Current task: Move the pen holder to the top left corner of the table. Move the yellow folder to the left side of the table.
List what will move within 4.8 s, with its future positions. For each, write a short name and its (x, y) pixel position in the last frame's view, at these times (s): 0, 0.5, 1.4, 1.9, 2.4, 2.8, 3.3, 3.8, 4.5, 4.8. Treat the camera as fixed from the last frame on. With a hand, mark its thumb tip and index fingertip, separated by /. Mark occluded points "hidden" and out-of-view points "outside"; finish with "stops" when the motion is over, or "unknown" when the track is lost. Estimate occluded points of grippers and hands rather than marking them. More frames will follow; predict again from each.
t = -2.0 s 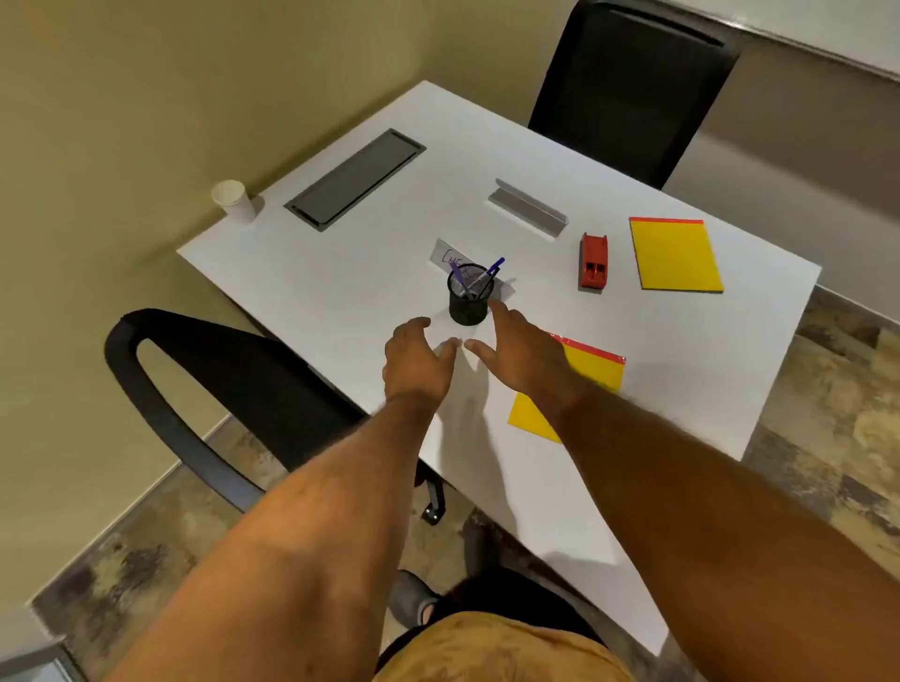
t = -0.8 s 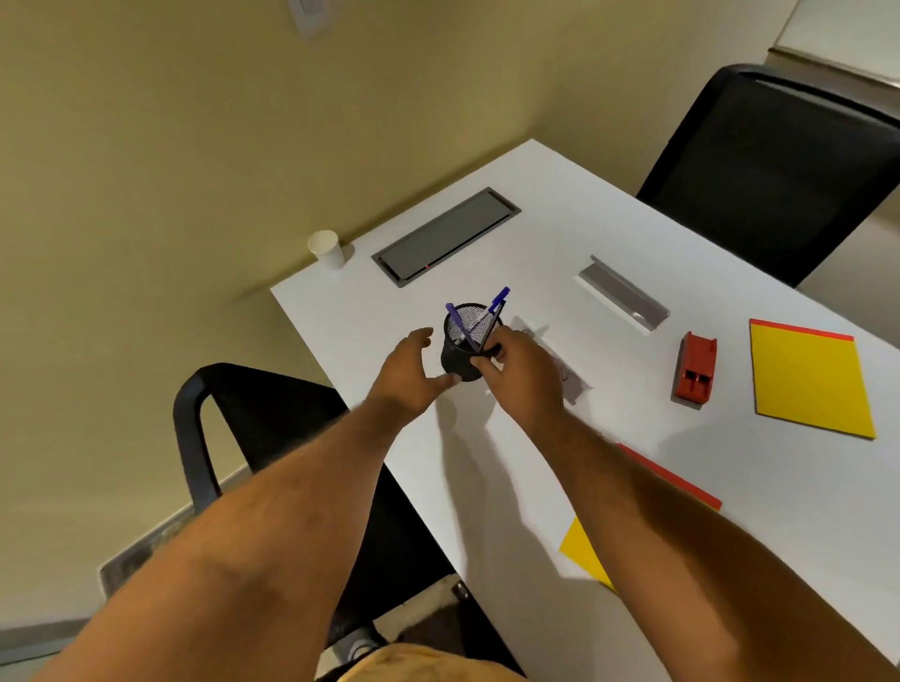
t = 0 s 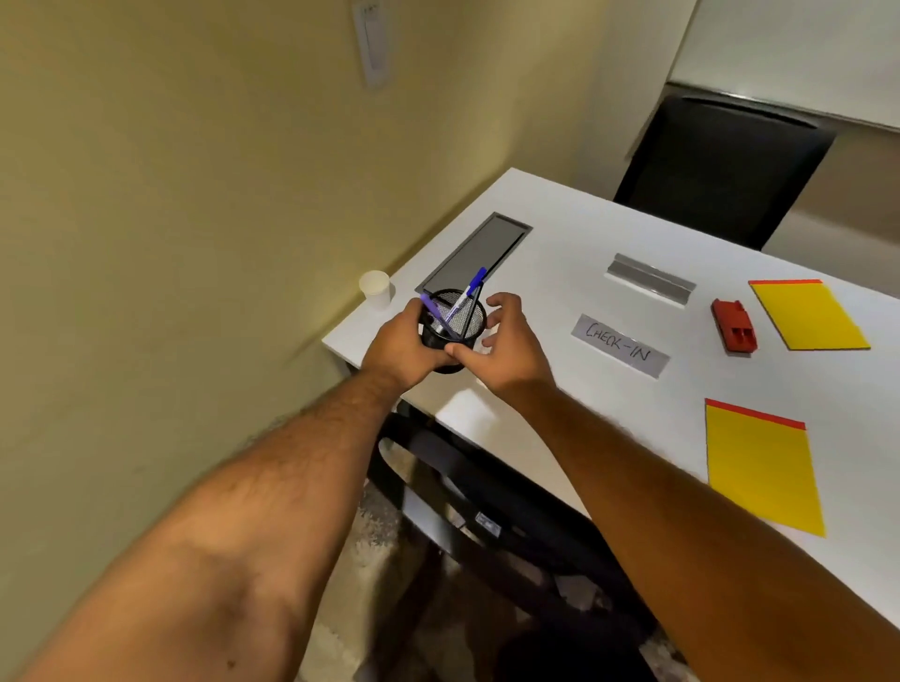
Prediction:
black mesh pen holder with pens: (450, 328) (433, 288) (432, 245) (407, 252) (400, 262) stops
left hand: (462, 357)/(438, 313) (437, 314)/(424, 275) (425, 291)/(420, 276) (418, 308)/(421, 294) (421, 303)/(420, 288) (418, 290)/(417, 279) (435, 302)/(440, 293) (468, 351)/(482, 335) (618, 432)/(644, 425) (675, 447)/(699, 433)
right hand: (449, 348)/(486, 305) (417, 299)/(439, 269) (410, 240)/(445, 226) (388, 251)/(416, 236) (388, 264)/(412, 242) (403, 259)/(429, 247) (442, 286)/(467, 282) (494, 356)/(518, 351) (672, 471)/(709, 454) (728, 473)/(761, 463)

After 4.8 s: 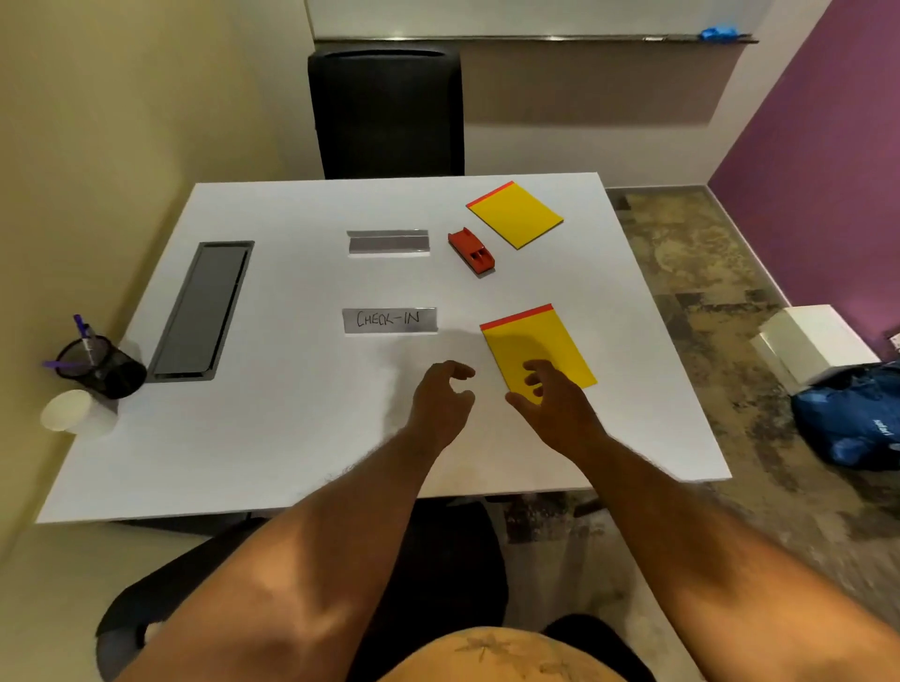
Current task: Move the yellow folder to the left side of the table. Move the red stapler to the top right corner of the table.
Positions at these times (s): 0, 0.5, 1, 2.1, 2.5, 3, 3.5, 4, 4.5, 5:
left hand: (463, 397)/(472, 375) (485, 374)/(486, 354) (529, 380)/(514, 364) (512, 335)/(512, 333) (569, 328)/(555, 322) (620, 316)/(599, 318) (597, 292)/(579, 294) (523, 252)/(509, 264) (506, 253)/(492, 271) (492, 243)/(482, 252)
right hand: (507, 394)/(526, 367) (538, 358)/(540, 334) (566, 352)/(559, 327) (559, 307)/(557, 288) (599, 295)/(582, 269) (632, 288)/(610, 267) (598, 268)/(582, 249) (523, 240)/(503, 228) (491, 233)/(471, 225) (488, 237)/(465, 232)

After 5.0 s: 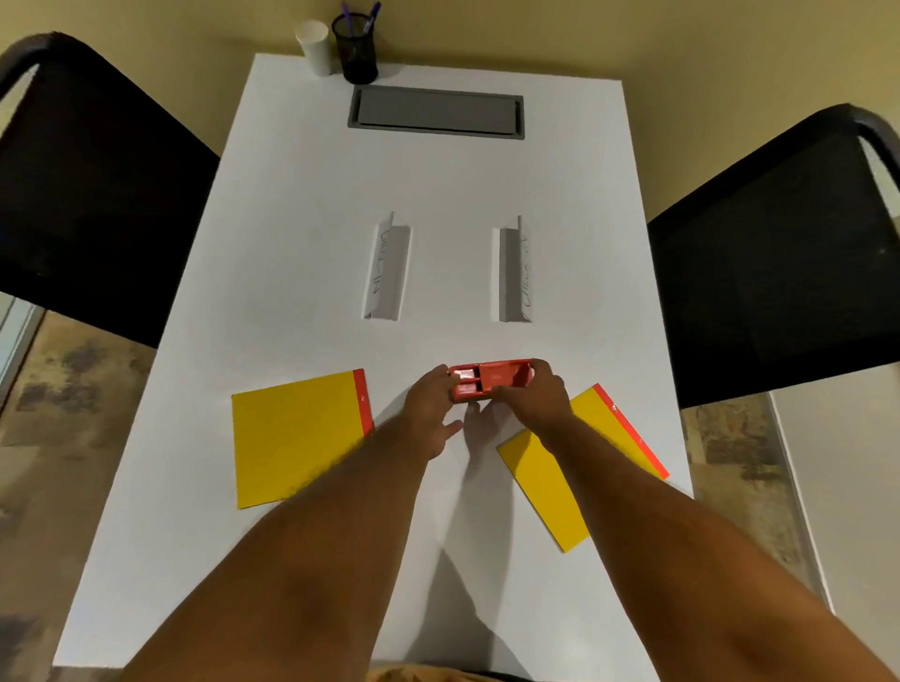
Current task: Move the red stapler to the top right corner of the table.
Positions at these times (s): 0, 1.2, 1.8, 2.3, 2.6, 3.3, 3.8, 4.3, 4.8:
red stapler: (491, 380) (518, 508) (778, 536) outside outside outside (767, 43) (689, 40) (602, 52)
left hand: (458, 383)/(455, 374) (466, 527)/(466, 508) (770, 563)/(749, 538) outside outside outside (786, 30)/(764, 37) (714, 18)/(693, 19) (641, 51)/(627, 42)
right hand: (492, 391)/(523, 368) (581, 557)/(586, 537) (865, 612)/(853, 584) outside outside outside (824, 40)/(810, 26) (725, 43)/(721, 44) (642, 48)/(641, 42)

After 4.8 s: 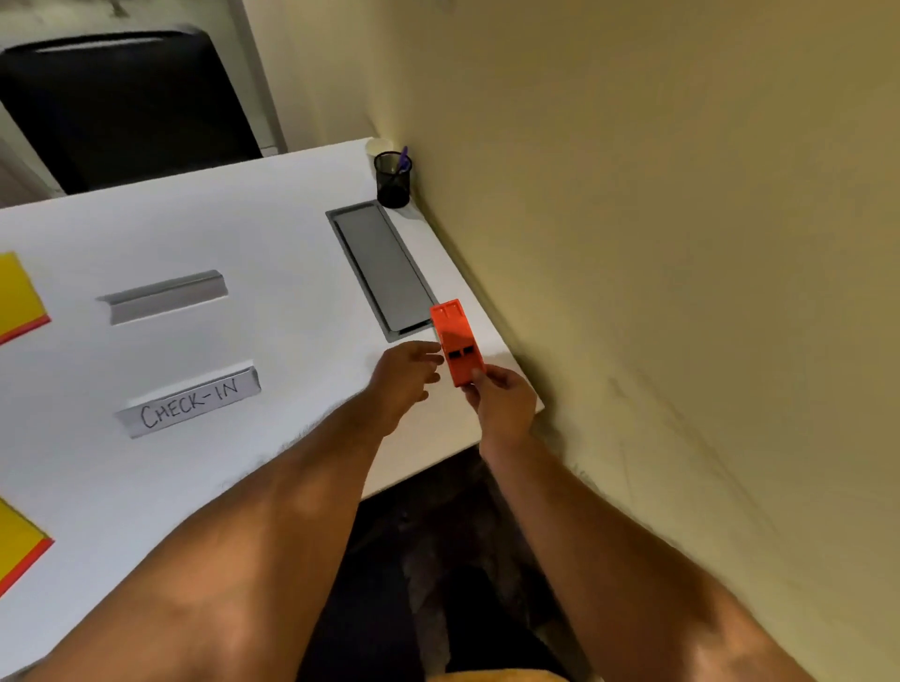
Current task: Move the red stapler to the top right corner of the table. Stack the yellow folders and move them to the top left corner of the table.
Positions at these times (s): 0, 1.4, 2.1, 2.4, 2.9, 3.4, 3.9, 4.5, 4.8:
red stapler: (457, 342) (459, 289) (487, 327) (485, 326) (488, 326) (493, 322) stops
left hand: (433, 368)/(441, 349) (429, 357)/(438, 345) (438, 359)/(445, 348) (442, 362)/(451, 351) (457, 372)/(464, 360) (449, 391)/(459, 379) (446, 387)/(450, 375) (398, 438)/(387, 414) (348, 483)/(337, 457)
right hand: (476, 376)/(480, 370) (459, 327)/(455, 319) (483, 378)/(482, 349) (490, 371)/(490, 353) (494, 378)/(495, 354) (498, 367)/(495, 348) (493, 373)/(485, 344) (448, 417)/(459, 379) (406, 462)/(421, 422)

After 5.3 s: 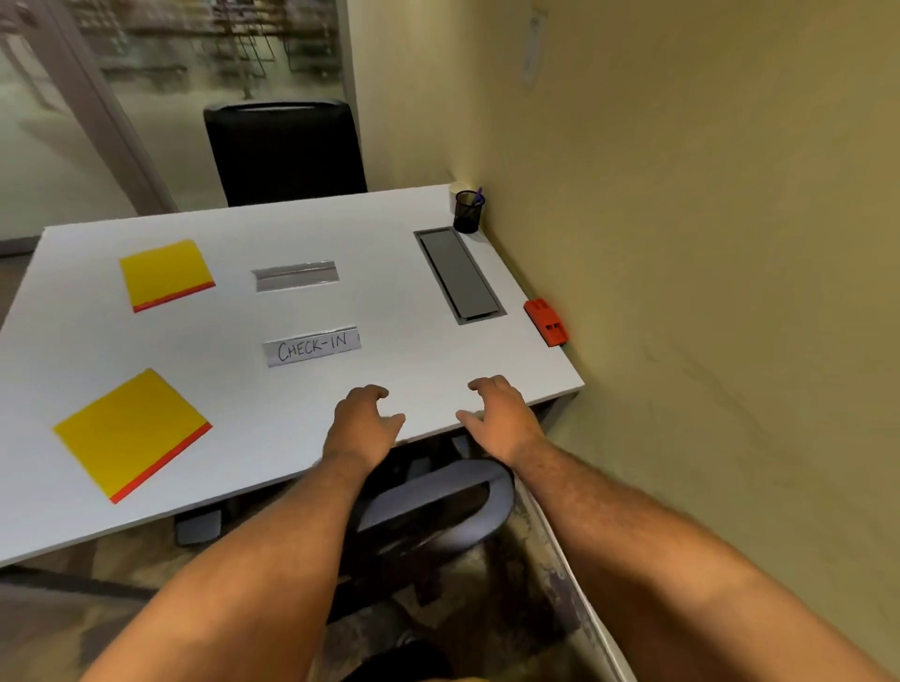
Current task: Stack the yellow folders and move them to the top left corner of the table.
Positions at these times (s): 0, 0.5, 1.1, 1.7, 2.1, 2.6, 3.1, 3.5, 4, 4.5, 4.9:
yellow folder with red edge: (132, 433) (132, 433) (132, 433) (132, 433) (149, 435) (108, 432) (86, 426) (74, 396) (118, 335) (166, 285) (187, 289)
left hand: (396, 415)/(382, 393) (255, 483)/(235, 450) outside outside (36, 411)/(53, 394) (46, 383)/(72, 381) (12, 378)/(31, 381) outside/(20, 337) (43, 283)/(67, 287) (109, 247)/(127, 246) (137, 259)/(146, 254)
right hand: (459, 410)/(468, 384) (322, 459)/(338, 422) (46, 500)/(94, 466) (108, 443)/(164, 429) (119, 432)/(179, 430) (64, 422)/(107, 436) (28, 440)/(78, 454) (4, 413)/(33, 415) (61, 330)/(88, 330) (111, 288)/(137, 291) (135, 282)/(159, 295)

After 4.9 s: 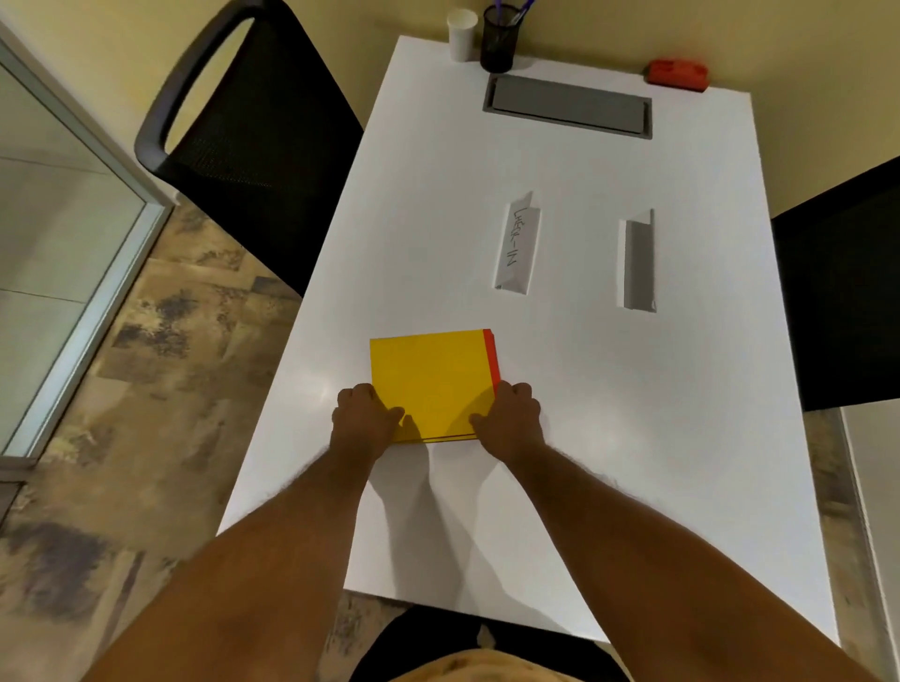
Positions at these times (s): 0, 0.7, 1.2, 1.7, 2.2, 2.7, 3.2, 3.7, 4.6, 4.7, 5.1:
yellow folder with red edge: (435, 384) (439, 391) (469, 393) (364, 389) (76, 331) (76, 191) (205, 10) (337, 6) (448, 30) (458, 39) (517, 76)
yellow folder with red edge: (435, 389) (442, 398) (479, 407) (362, 406) (36, 348) (38, 195) outside outside (432, 8) (443, 17) (507, 55)
left hand: (403, 412)/(377, 406) (380, 405)/(383, 402) (415, 439)/(400, 423) (275, 461)/(266, 436) outside outside (82, 6)/(93, 7) outside outside (383, 2)/(394, 6) (431, 48)/(440, 51)
right hand: (473, 415)/(499, 395) (522, 387)/(512, 388) (583, 427)/(575, 424) (459, 434)/(456, 426) (134, 383)/(137, 372) (54, 242)/(63, 224) (180, 29)/(208, 31) (285, 16)/(296, 11) (397, 23)/(429, 39) (411, 31)/(441, 45) (482, 62)/(504, 77)

